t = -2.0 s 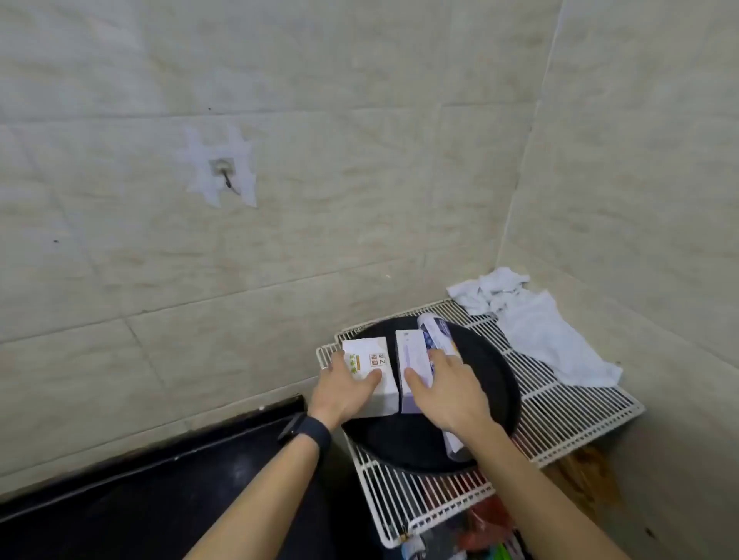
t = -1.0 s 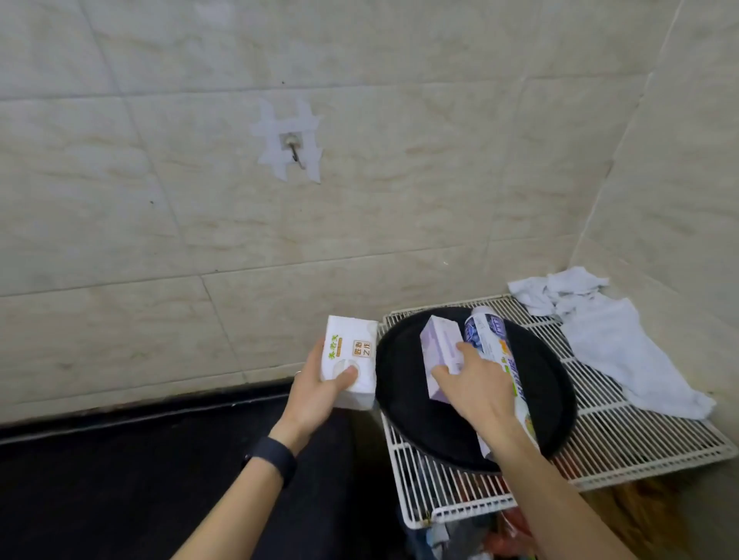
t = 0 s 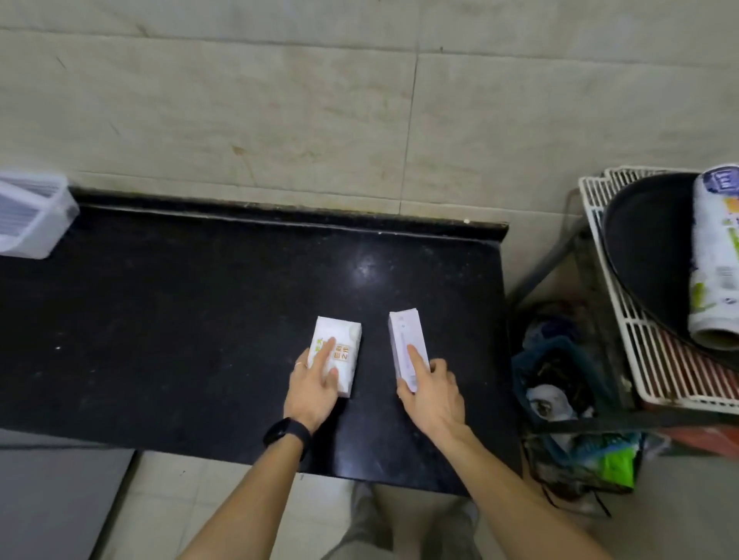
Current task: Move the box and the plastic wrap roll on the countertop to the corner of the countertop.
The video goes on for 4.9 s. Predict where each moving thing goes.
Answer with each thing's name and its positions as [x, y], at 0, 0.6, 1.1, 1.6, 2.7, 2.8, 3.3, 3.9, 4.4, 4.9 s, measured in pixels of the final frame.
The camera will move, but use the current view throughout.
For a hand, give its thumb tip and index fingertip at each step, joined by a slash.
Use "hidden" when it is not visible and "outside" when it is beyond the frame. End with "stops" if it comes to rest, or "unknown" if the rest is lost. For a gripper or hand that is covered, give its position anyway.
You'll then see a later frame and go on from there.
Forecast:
white tissue pack: [335, 354] [339, 345] [339, 345] [339, 345] [339, 345] [339, 345] [339, 345] [339, 345] [334, 346] [280, 358]
lilac and white box: [409, 348] [422, 356] [422, 356] [422, 356] [422, 356] [422, 356] [422, 356] [422, 356] [403, 346] [365, 338]
large plastic wrap roll: [718, 256] [718, 256] [659, 255] [647, 263] [614, 233] [548, 255] [454, 338] [440, 344] stops
printed plastic wrap sleeve: [718, 256] [718, 256] [630, 238] [645, 262] [614, 233] [548, 255] [454, 341] [439, 348] stops
left hand: [336, 371]/[331, 337] [474, 283]/[472, 248] [731, 270]/[707, 247] [673, 277]/[680, 253] [515, 285]/[508, 251] [458, 300]/[447, 268] [358, 383]/[343, 346] [352, 379]/[339, 346] [354, 378]/[330, 332] [304, 386]/[277, 344]
right hand: [400, 377]/[414, 343] [606, 281]/[614, 256] outside outside [658, 300]/[683, 285] [589, 331]/[608, 300] [455, 400]/[484, 374] [426, 405]/[469, 378] [394, 370]/[424, 338] [364, 371]/[379, 324]

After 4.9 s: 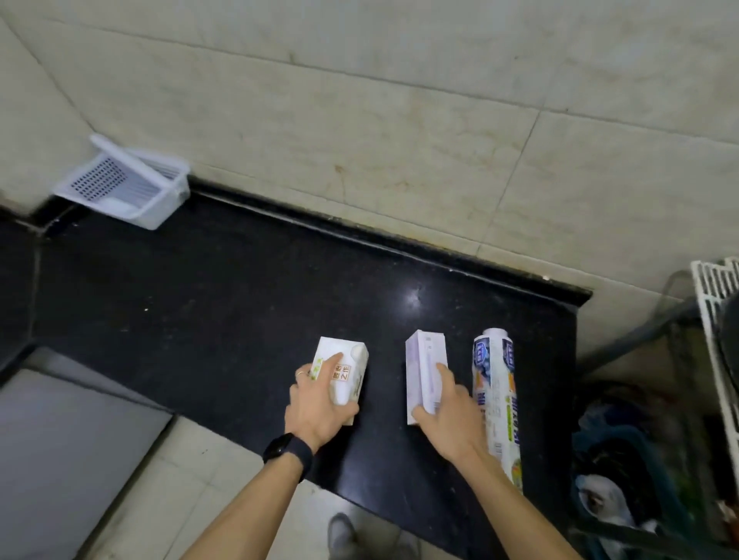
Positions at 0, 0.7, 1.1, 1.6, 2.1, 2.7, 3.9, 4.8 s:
white tissue pack: [341, 373] outside outside outside outside outside hidden hidden
lilac and white box: [426, 374] [10, 318] outside [3, 249] [31, 232] [38, 243] [47, 248] [47, 248]
left hand: [354, 406]/[337, 357] outside outside outside outside outside [156, 311]/[186, 293] [370, 413]/[394, 391]
right hand: [416, 407]/[439, 363] [12, 361]/[30, 296] outside outside/[12, 232] [14, 245]/[36, 220] [40, 256]/[33, 232] [168, 352]/[186, 336] [411, 498]/[452, 499]

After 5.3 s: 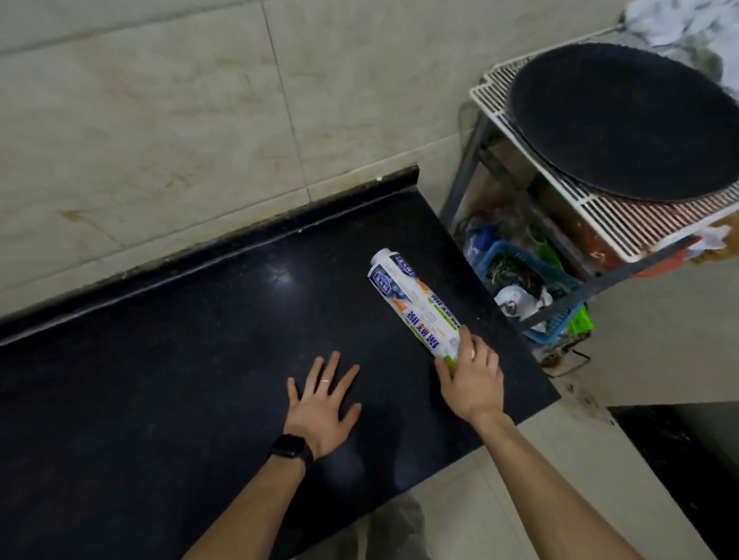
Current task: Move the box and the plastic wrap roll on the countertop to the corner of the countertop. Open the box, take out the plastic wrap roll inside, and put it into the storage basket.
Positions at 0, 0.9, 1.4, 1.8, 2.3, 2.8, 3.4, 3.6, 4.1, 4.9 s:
large plastic wrap roll: [418, 309] [187, 449] outside outside outside outside outside outside outside outside
printed plastic wrap sleeve: [418, 312] [191, 450] outside outside outside outside outside outside outside outside
left hand: [358, 402]/[354, 363] [153, 522]/[126, 492] outside outside outside outside outside outside outside outside
right hand: [438, 358]/[465, 329] [267, 484]/[273, 447] outside outside outside outside outside outside outside outside

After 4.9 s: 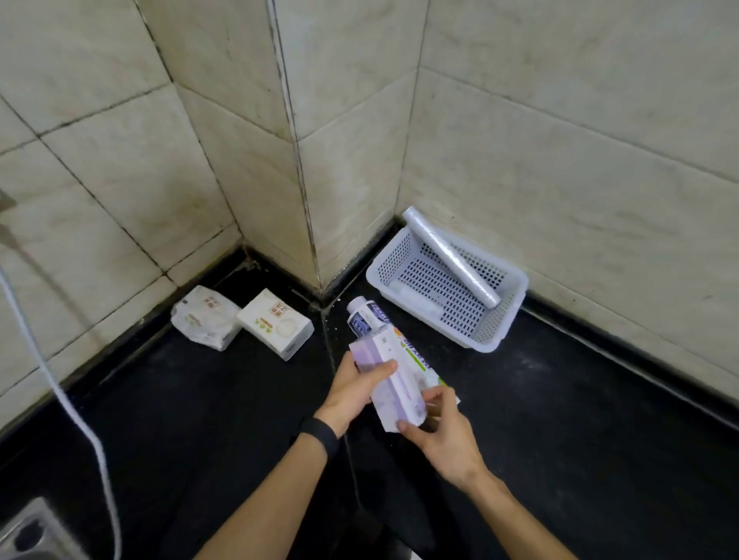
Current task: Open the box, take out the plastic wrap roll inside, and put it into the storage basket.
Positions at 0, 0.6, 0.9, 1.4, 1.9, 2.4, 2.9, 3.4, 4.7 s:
lilac and white box: [388, 379] [411, 407] [401, 425] [389, 397] [382, 402] [405, 406] [413, 407] [420, 411] [422, 412]
left hand: [398, 368]/[384, 352] [426, 423]/[425, 367] [428, 420]/[429, 385] [410, 416]/[422, 380] [398, 426]/[412, 388] [401, 436]/[421, 381] [414, 443]/[429, 388] [428, 438]/[436, 388] [423, 441]/[431, 380]
right hand: [400, 426]/[423, 405] [447, 414]/[449, 374] [450, 404]/[464, 409] [442, 414]/[443, 420] [432, 429]/[439, 422] [460, 409]/[451, 407] [466, 407]/[449, 388] [437, 437]/[435, 409] [438, 444]/[442, 392]

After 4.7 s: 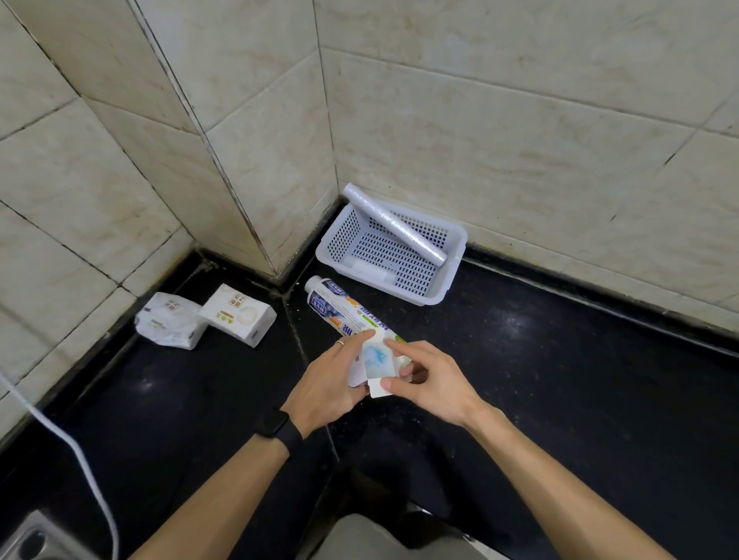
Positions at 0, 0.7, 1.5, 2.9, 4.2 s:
lilac and white box: [374, 364] [378, 370] [357, 373] [326, 365] [318, 395]
small clear plastic wrap rolls: [379, 358] [384, 369] [387, 370] [393, 357] [397, 338]
left hand: [372, 385]/[372, 331] [384, 396]/[376, 343] [386, 384]/[378, 340] [358, 372]/[358, 331] [379, 335]/[372, 322]
right hand: [382, 383]/[383, 340] [391, 395]/[391, 344] [379, 378]/[382, 370] [413, 363]/[405, 356] [422, 344]/[429, 319]

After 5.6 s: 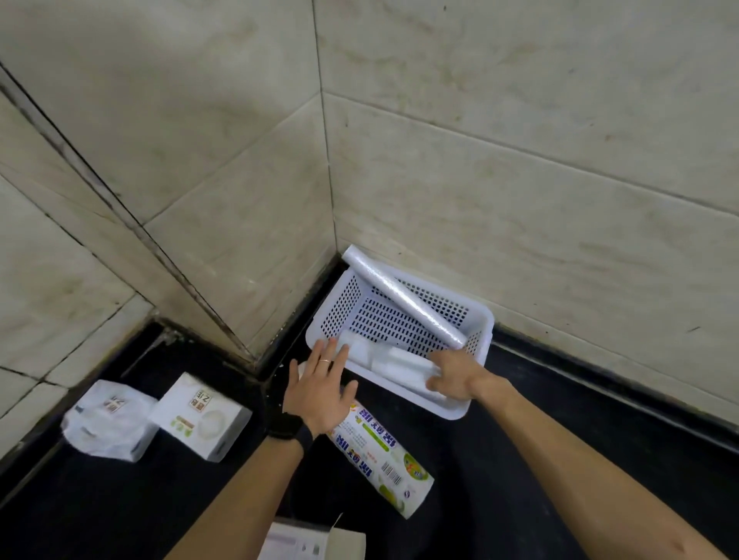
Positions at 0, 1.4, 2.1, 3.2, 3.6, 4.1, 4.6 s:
large plastic wrap roll: [380, 458] [380, 458] [380, 458] [368, 513] [366, 530] [363, 528] [359, 499]
printed plastic wrap sleeve: [380, 458] [380, 458] [380, 458] [374, 512] [371, 528] [394, 526] [479, 508]
left hand: [354, 378]/[345, 340] [342, 387]/[344, 342] [255, 547]/[249, 487] [349, 499]/[340, 474] [375, 496]/[361, 481] [369, 491]/[357, 467] [367, 477]/[355, 451]
right hand: [430, 380]/[433, 375] [418, 384]/[413, 367] [353, 511]/[353, 466] outside/[379, 559] outside [397, 546]/[387, 527] [512, 551]/[497, 522]

